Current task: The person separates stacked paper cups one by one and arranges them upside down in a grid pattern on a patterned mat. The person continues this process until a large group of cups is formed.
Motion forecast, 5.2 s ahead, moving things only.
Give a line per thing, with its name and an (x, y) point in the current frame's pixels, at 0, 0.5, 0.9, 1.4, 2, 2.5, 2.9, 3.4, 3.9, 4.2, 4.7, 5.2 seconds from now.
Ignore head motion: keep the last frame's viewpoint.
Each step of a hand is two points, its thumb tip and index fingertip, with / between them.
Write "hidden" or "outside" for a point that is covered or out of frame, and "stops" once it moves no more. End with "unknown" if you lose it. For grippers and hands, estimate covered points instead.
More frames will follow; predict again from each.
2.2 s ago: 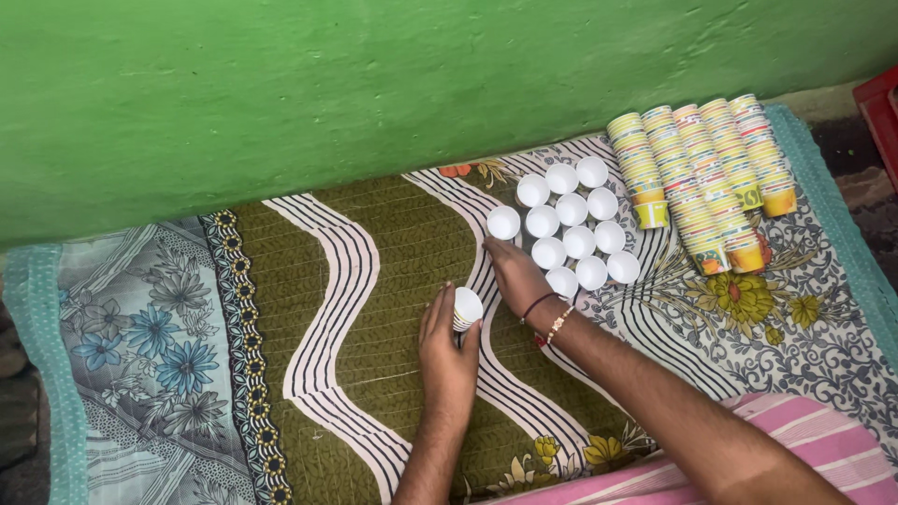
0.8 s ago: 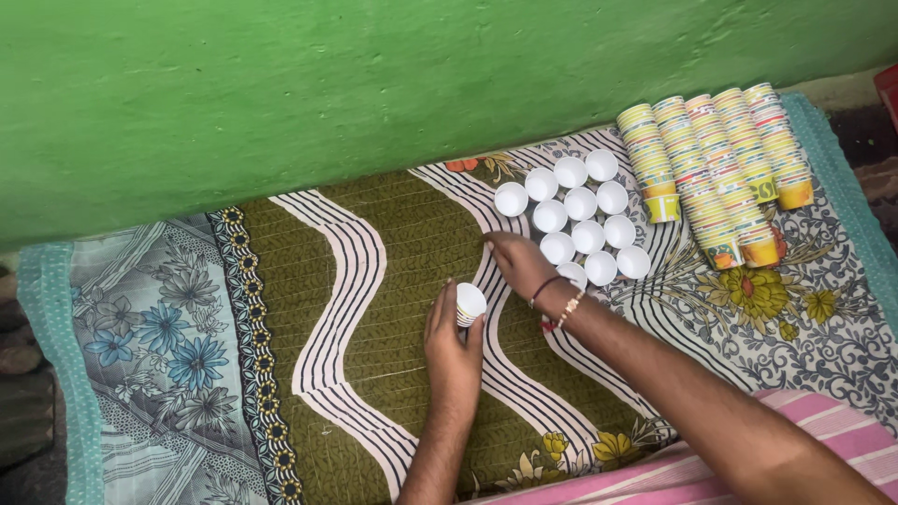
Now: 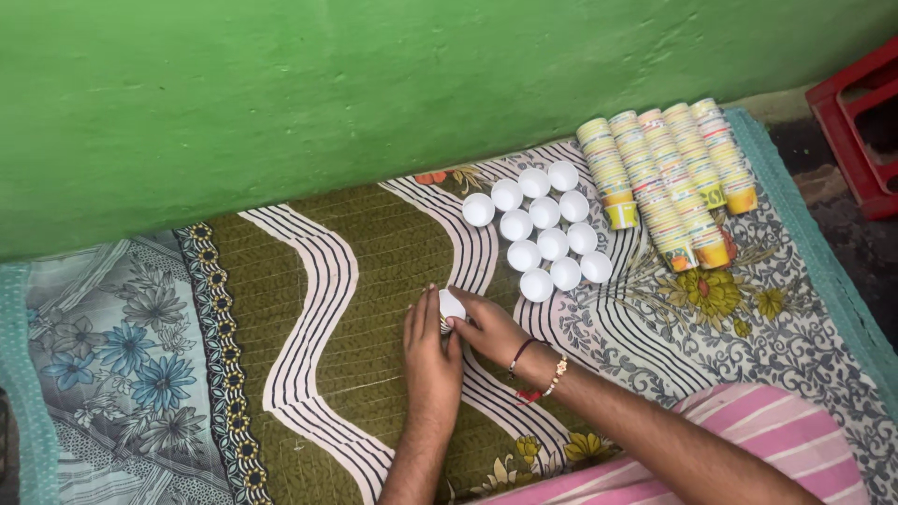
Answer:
green-printed paper cup: (452, 304) (450, 306) (449, 303) (487, 255) (488, 248) (493, 252) (493, 251) (493, 249) (492, 244) (492, 240) (490, 231) (488, 232)
right hand: (448, 321)/(448, 287) (448, 321)/(451, 286) (451, 316)/(452, 285) (485, 276)/(494, 236) (489, 268)/(491, 227) (492, 262)/(494, 226) (485, 293)/(476, 275) (477, 288)/(473, 280) (476, 282)/(473, 274) (478, 276)/(473, 269) (476, 267)/(470, 259) (470, 275)/(464, 266)

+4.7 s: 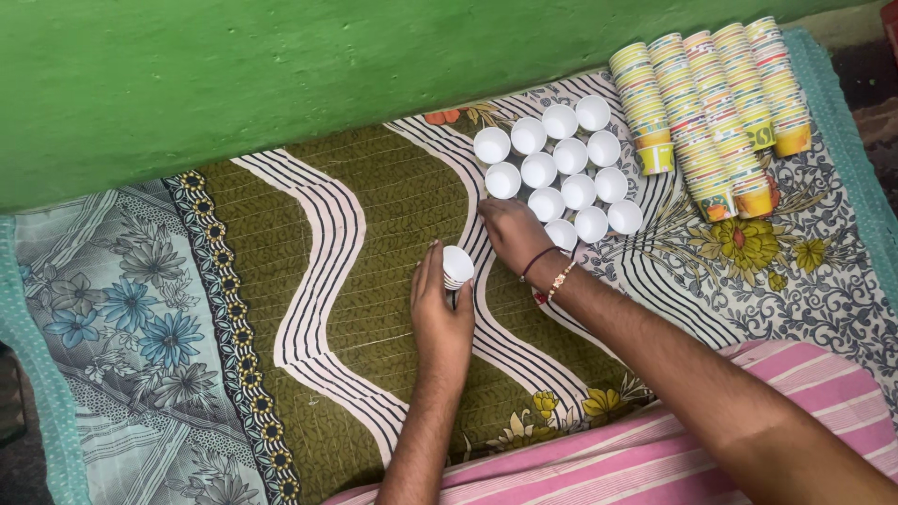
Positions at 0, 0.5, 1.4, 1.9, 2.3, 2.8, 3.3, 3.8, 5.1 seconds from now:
orange-yellow paper cup: hidden hidden (470, 268) (485, 243) (511, 230) (509, 222) (511, 226) (507, 219) (507, 219)
right hand: (487, 221)/(480, 212) (480, 229)/(474, 219) (468, 282)/(466, 249) (487, 258)/(493, 219) (509, 250)/(513, 205) (510, 242)/(512, 200) (526, 234)/(515, 206) (501, 271)/(493, 261) (490, 261)/(478, 249)

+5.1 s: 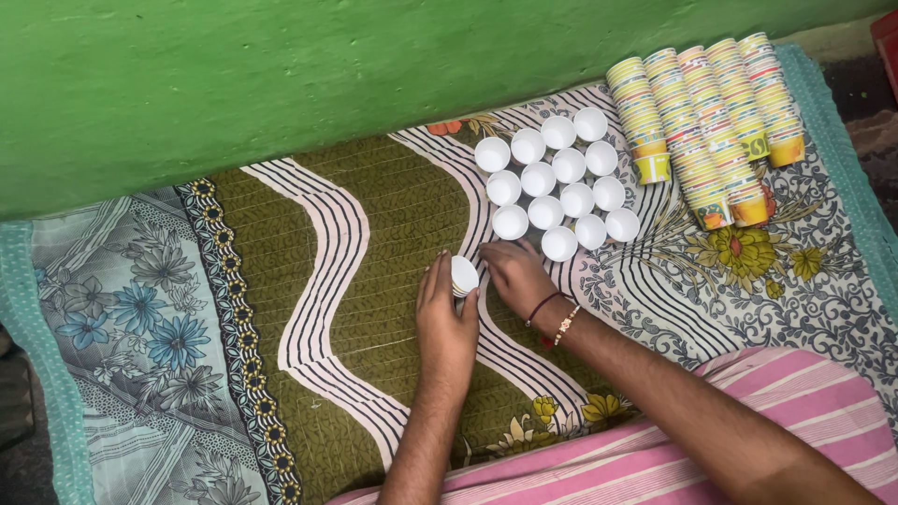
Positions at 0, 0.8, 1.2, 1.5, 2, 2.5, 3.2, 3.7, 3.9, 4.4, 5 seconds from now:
green-printed paper cup: hidden (469, 270) (472, 270) (473, 271) (505, 233) (527, 255) stops
right hand: (493, 266)/(480, 254) (461, 287)/(465, 245) (467, 287)/(459, 251) (469, 291)/(461, 252) (508, 255)/(516, 214) (523, 278)/(536, 229) (519, 275)/(532, 230) (520, 272)/(506, 240) (496, 273)/(480, 247) (470, 280)/(469, 246) (479, 284)/(475, 248)

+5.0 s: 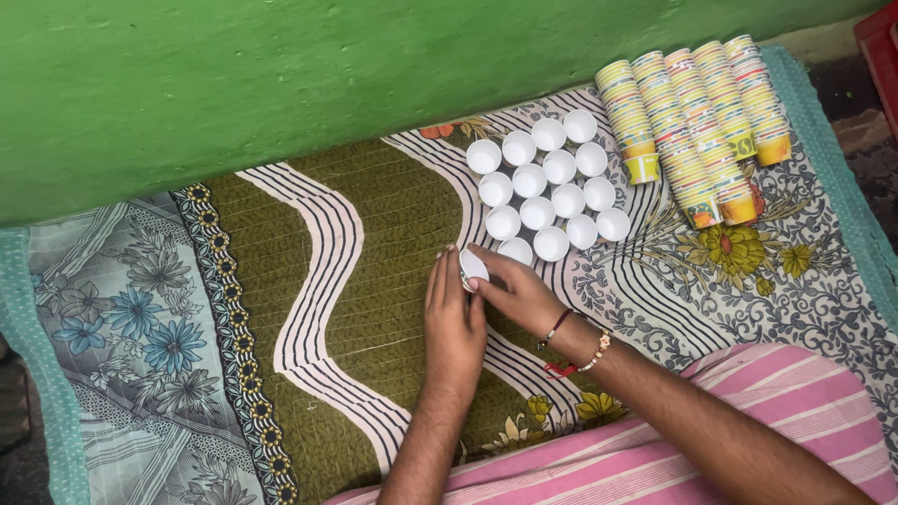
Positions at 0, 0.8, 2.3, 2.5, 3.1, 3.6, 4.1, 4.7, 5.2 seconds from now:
white-lined paper cup: (471, 268) (476, 212) (449, 170) stops
orange-yellow paper cup: hidden hidden hidden hidden hidden (459, 268) (465, 266) (446, 258) (455, 231)
short paper cup stack with red bottom cup: (467, 278) (444, 270) (445, 268) (445, 269) (444, 271) (456, 276) (459, 276) (439, 279) (433, 273)
left hand: (474, 291)/(453, 249) (459, 279)/(421, 247) (457, 279)/(422, 248) (457, 278)/(421, 247) (460, 281)/(422, 249) (464, 294)/(438, 250) (465, 290)/(442, 247) (453, 283)/(417, 249) (447, 280)/(410, 247)
right hand: (473, 284)/(469, 249) (475, 235)/(480, 185) (453, 192)/(448, 147) (455, 190)/(451, 144) (454, 250)/(445, 235) (458, 286)/(449, 243) (464, 284)/(460, 243) (460, 265)/(456, 243) (474, 251)/(461, 233)

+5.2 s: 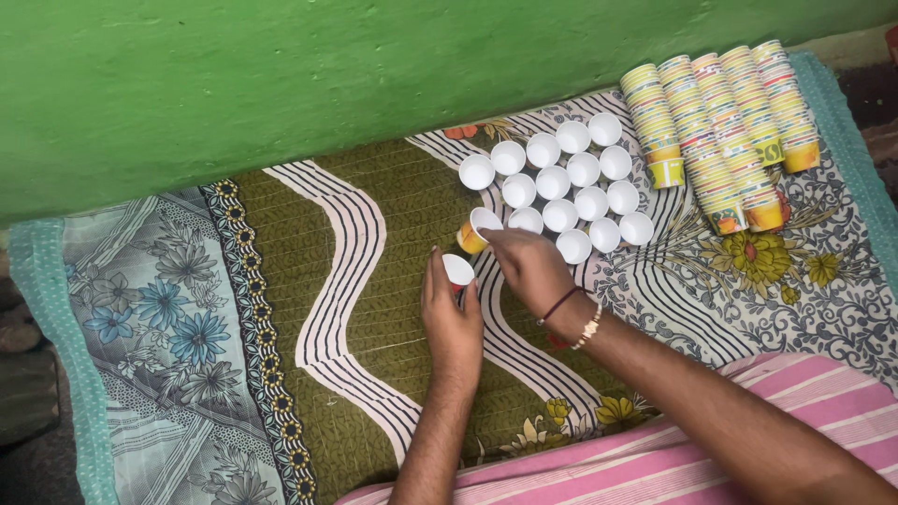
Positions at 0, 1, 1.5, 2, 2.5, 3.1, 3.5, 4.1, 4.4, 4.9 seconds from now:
orange-yellow paper cup: (480, 230) (485, 232) (487, 233) (490, 219) (490, 209) stops
short paper cup stack with red bottom cup: (457, 272) (448, 266) (457, 271) (458, 271) (459, 273) (461, 272) (474, 272) (492, 265) (491, 249) (491, 247)
left hand: (472, 279)/(435, 246) (464, 276)/(424, 244) (472, 280)/(435, 248) (474, 281)/(436, 247) (474, 282)/(438, 249) (475, 284)/(439, 249) (479, 292)/(452, 247) (483, 300)/(452, 256) stops
right hand: (499, 251)/(486, 233) (489, 280)/(476, 259) (482, 278)/(473, 259) (482, 259)/(471, 241) (478, 246)/(471, 234) (476, 256)/(471, 249) (476, 290)/(475, 251) (495, 288)/(504, 247) (495, 270)/(498, 228) (497, 264)/(500, 231)

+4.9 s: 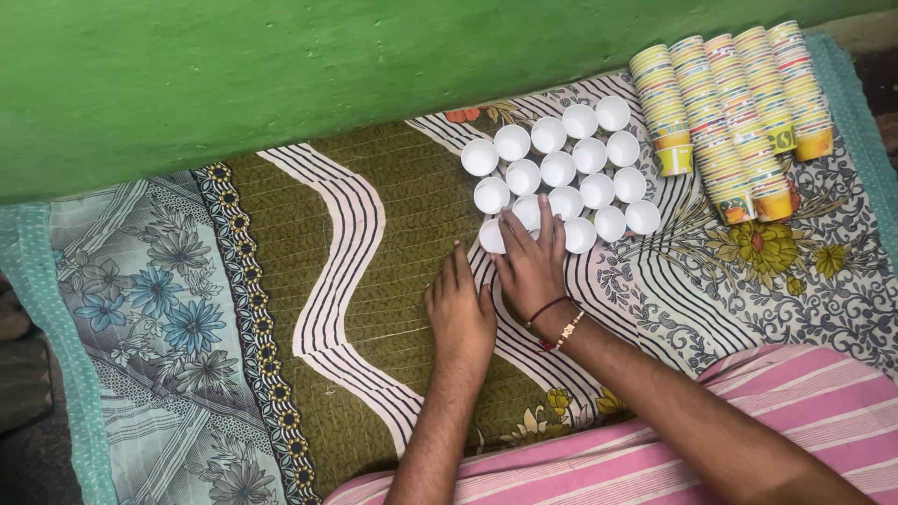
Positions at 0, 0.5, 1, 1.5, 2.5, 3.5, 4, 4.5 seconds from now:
left hand: (484, 287)/(455, 245) (471, 298)/(449, 248) (474, 321)/(456, 276) (479, 320)/(457, 275) (478, 315)/(465, 267) (524, 282)/(509, 236) (567, 260)/(556, 210) (594, 227)/(588, 175)
right hand: (500, 254)/(502, 219) (498, 296)/(483, 276) (491, 274)/(477, 258) (489, 261)/(477, 246) (527, 301)/(514, 285) (676, 237)/(667, 228) (702, 208)/(691, 187) (701, 189)/(701, 165)

